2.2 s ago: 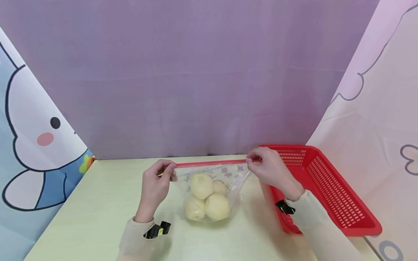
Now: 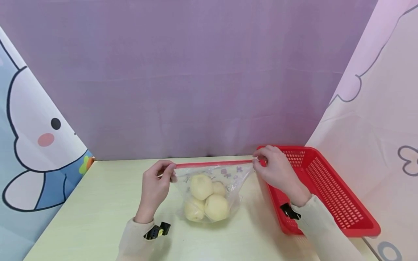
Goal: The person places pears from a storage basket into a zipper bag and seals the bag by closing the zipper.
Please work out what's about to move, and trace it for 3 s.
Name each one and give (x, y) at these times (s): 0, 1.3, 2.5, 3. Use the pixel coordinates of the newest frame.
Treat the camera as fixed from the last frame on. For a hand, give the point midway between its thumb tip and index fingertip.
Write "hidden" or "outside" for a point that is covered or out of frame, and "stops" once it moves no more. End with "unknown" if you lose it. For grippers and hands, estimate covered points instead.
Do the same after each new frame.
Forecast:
clear zipper bag of pears: (209, 192) (206, 169) (209, 186) (208, 192)
left hand: (174, 166) (174, 140) (178, 208) (180, 219)
right hand: (252, 161) (242, 141) (240, 210) (242, 216)

